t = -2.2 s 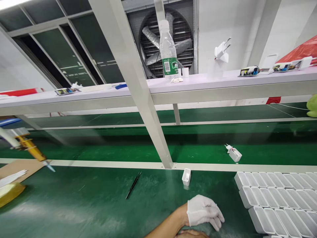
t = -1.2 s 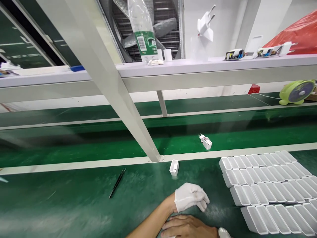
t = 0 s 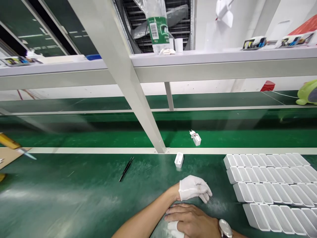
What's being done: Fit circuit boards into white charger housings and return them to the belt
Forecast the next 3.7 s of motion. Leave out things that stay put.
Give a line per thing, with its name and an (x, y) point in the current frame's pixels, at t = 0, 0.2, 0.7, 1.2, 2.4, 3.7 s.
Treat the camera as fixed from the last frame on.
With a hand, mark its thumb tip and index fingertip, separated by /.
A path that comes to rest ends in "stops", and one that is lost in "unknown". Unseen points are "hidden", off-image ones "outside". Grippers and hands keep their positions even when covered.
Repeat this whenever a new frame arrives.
left hand: (208, 189)/(210, 195) (210, 192)/(211, 195) (176, 155)/(176, 150) (183, 158)/(180, 150) (178, 159)/(172, 150) (172, 165)/(173, 161)
right hand: outside/(172, 237) (175, 236)/(171, 233) outside/(169, 232) outside/(171, 231) outside/(170, 230) (172, 237)/(172, 233)

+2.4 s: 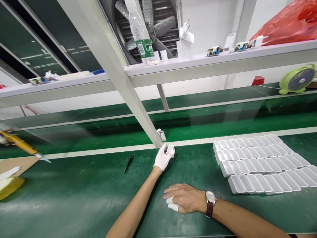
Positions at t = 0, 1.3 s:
left hand: (173, 149)/(168, 143) (167, 152)/(168, 150)

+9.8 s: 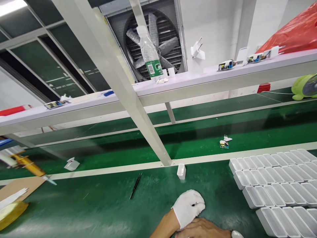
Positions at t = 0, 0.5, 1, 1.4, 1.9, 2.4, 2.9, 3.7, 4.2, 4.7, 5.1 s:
white charger housing: (181, 171) (181, 171) (181, 171) (181, 171) (181, 171) (181, 171) (181, 171) (181, 171) (180, 173) (185, 187) (187, 191)
circuit board with wired white plug cap: (225, 143) (225, 143) (225, 143) (225, 143) (225, 143) (199, 150) (204, 153) (207, 207) (195, 194) (190, 192) (181, 193)
left hand: (202, 206)/(206, 209) (202, 206)/(206, 209) (202, 205)/(205, 209) (200, 204)/(204, 206) (201, 196)/(205, 196) (197, 155)/(192, 147) (198, 158)/(196, 147) (183, 181)/(175, 162) (185, 183)/(181, 168) (189, 196)/(185, 178) (191, 198)/(188, 178)

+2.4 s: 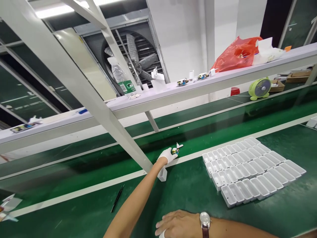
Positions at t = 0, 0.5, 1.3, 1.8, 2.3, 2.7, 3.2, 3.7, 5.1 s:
white charger housing: (163, 175) (163, 175) (163, 175) (161, 175) (165, 185) (167, 189) stops
circuit board with wired white plug cap: (175, 150) (178, 152) (174, 190) (166, 183) (159, 182) (147, 181) stops
left hand: (177, 156)/(173, 149) (178, 158)/(176, 149) (164, 181)/(156, 166) (165, 182)/(161, 170) (168, 192)/(165, 177) (171, 194)/(167, 176) (171, 195)/(168, 180) (171, 195)/(169, 182) (162, 184)/(167, 181)
right hand: outside outside (179, 193)/(176, 179) (182, 184)/(173, 173) (177, 186)/(174, 170) (175, 189)/(165, 177) (175, 192)/(167, 175) (175, 191)/(166, 175) (173, 191)/(165, 187)

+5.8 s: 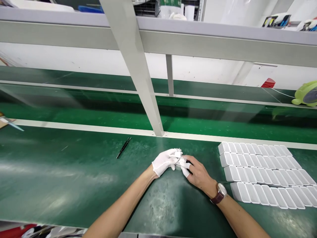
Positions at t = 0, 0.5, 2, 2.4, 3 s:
white charger housing: (179, 163) (177, 163) (172, 167) (179, 160) (177, 163)
circuit board with wired white plug cap: (178, 156) (176, 157) (170, 162) (171, 161) (174, 159)
left hand: (180, 159)/(181, 151) (179, 158)/(181, 153) (168, 169)/(168, 164) (173, 157)/(175, 155) (174, 169)/(176, 158)
right hand: (185, 168)/(179, 164) (184, 168)/(179, 159) (178, 172)/(173, 162) (185, 159)/(180, 156) (180, 169)/(179, 157)

